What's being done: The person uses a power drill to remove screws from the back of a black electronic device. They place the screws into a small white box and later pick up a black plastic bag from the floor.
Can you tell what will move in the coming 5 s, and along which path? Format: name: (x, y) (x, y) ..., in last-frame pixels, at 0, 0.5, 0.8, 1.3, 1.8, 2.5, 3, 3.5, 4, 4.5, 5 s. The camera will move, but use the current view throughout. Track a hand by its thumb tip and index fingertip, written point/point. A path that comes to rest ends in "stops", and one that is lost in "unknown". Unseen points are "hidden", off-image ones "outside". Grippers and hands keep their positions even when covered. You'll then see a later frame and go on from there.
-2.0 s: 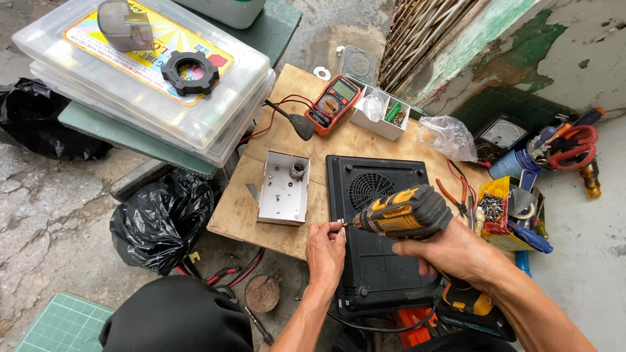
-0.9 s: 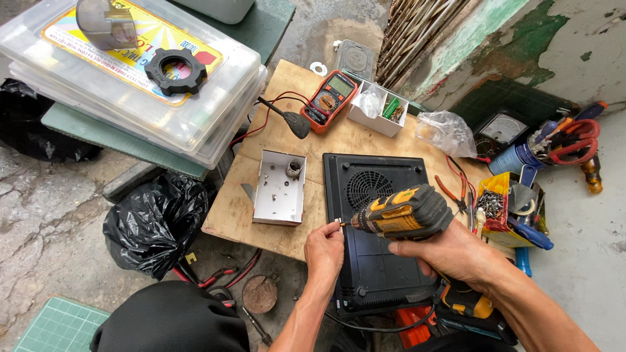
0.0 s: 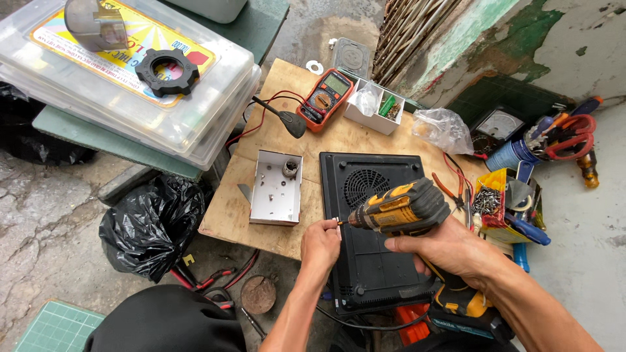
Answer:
yellow and black cordless drill: (407, 209) (408, 210) (414, 215) (418, 223) (436, 246) (586, 285) (527, 265) (520, 243) (487, 197) (494, 201) (497, 202)
black electronic device with fan grille: (377, 238) (377, 238) (377, 238) (377, 238) (377, 238) (406, 230) (404, 219) (406, 217) (401, 216) (402, 217) (393, 218)
left hand: (333, 231)/(337, 225) (335, 234)/(337, 223) (336, 232)/(341, 221) (321, 205)/(329, 203) (316, 194)/(313, 193) (357, 226)/(358, 207) (415, 301)/(413, 245) (423, 302)/(418, 247) (419, 292)/(418, 243) (436, 239)/(437, 201) (432, 240)/(428, 202)
right hand: (385, 244)/(394, 244) (385, 244)/(400, 250) (391, 249)/(388, 240) (387, 254)/(384, 249) (398, 273)/(388, 251) (541, 287)/(536, 301) (499, 271)/(497, 271) (500, 258)/(502, 266) (505, 229)/(486, 217) (509, 229)/(509, 224) (509, 230)/(508, 223)

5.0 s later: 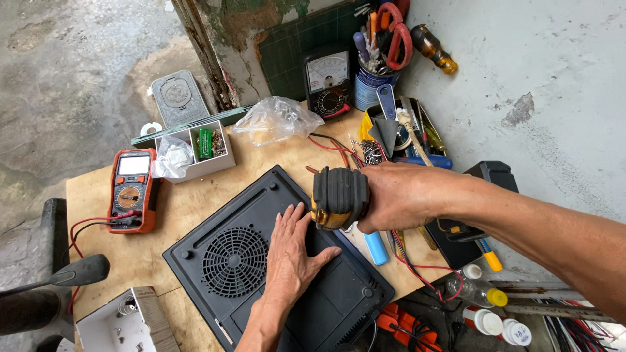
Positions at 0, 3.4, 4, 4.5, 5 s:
small white cardboard box: (122, 324) (137, 324) outside (158, 349) outside
left hand: (338, 251)/(311, 211) outside/(147, 346) outside outside outside

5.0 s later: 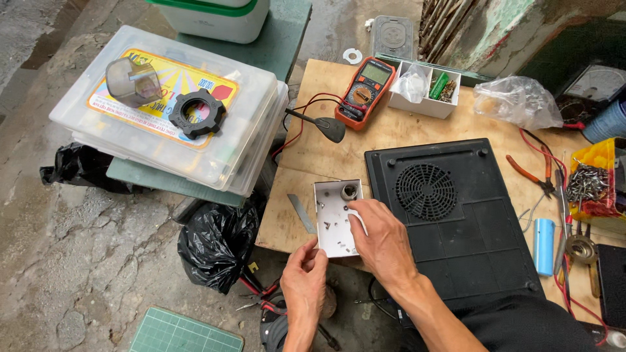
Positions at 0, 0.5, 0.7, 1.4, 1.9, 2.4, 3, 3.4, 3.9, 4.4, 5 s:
left hand: (321, 254)/(318, 240) (316, 250)/(315, 238) (316, 250)/(315, 238) (333, 220)/(334, 217) (318, 226)/(328, 226) (323, 224)/(326, 222) (321, 226)/(323, 231) (321, 225)/(325, 227) (324, 226)/(320, 225) (362, 219)/(362, 224) (339, 228)/(336, 227)
right hand: (350, 219)/(346, 208) (328, 206)/(330, 203) (326, 205)/(330, 205) (368, 223)/(371, 215) (379, 221)/(375, 217) (379, 223)/(372, 219) (370, 219)/(365, 213) (371, 219)/(366, 213) (373, 223)/(369, 215) (369, 214)/(359, 212) (382, 218)/(374, 211)

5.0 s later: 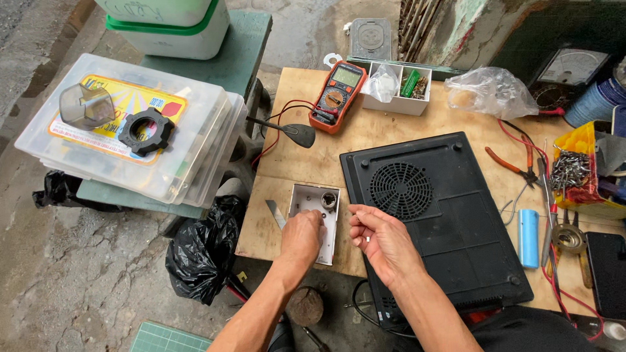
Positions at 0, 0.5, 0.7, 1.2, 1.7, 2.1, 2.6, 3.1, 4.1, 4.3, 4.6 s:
left hand: (322, 229)/(319, 228) (321, 226)/(315, 225) (328, 211)/(320, 215) (324, 213)/(320, 214) (296, 244)/(304, 251) (298, 254)/(311, 254) (341, 220)/(327, 216) (330, 215)/(326, 218) (324, 249)/(322, 248) (315, 235)/(315, 235) (337, 225)/(331, 225)
right hand: (356, 215)/(349, 209) (353, 217)/(351, 210) (346, 219)/(344, 211) (342, 210)/(336, 206) (352, 207)/(343, 206) (353, 206)/(344, 206) (349, 205)/(336, 209) (354, 203)/(343, 205) (381, 193)/(353, 205) (378, 195)/(352, 207) (355, 202)/(336, 211)

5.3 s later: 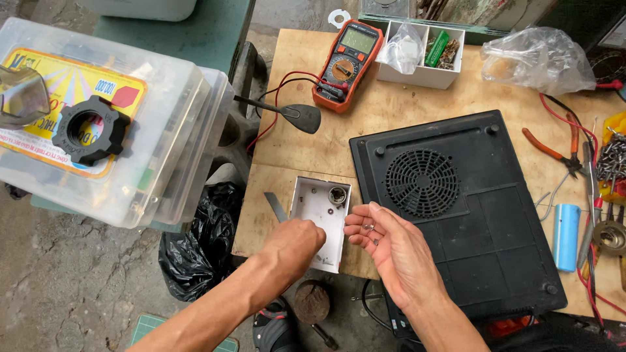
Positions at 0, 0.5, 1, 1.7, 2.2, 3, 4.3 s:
handful of small screws: (372, 232) (375, 230) (374, 232) (374, 231) (364, 244) (335, 307) hidden
left hand: (289, 254)/(307, 252) (295, 246)/(310, 245) (293, 246)/(309, 242) (310, 246)/(307, 250) (343, 241)/(329, 234) (306, 263)/(333, 242) (138, 297)/(136, 294)
right hand: (371, 206)/(354, 211) (374, 204)/(357, 209) (368, 207)/(356, 210) (366, 206)/(354, 210) (365, 213)/(346, 221) (380, 283)/(320, 276) unknown

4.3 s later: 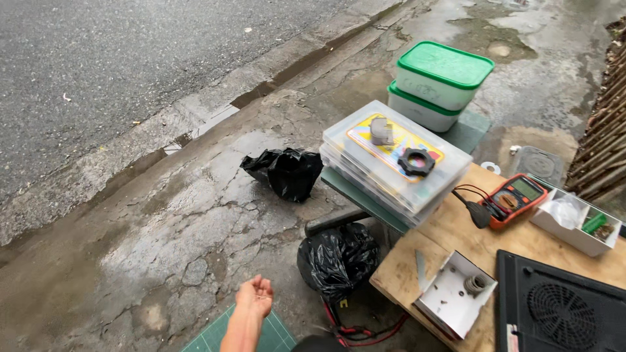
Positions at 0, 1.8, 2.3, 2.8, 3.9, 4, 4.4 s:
full black plastic bag: (337, 259) (337, 259) (340, 252) (344, 247) (354, 243) (360, 241) (393, 258)
left hand: (260, 274)/(260, 271) (281, 151)/(283, 157) (335, 288)/(330, 265) (311, 265)/(307, 238) (345, 261)/(340, 225) (353, 260)/(349, 223) (341, 243)/(345, 230)

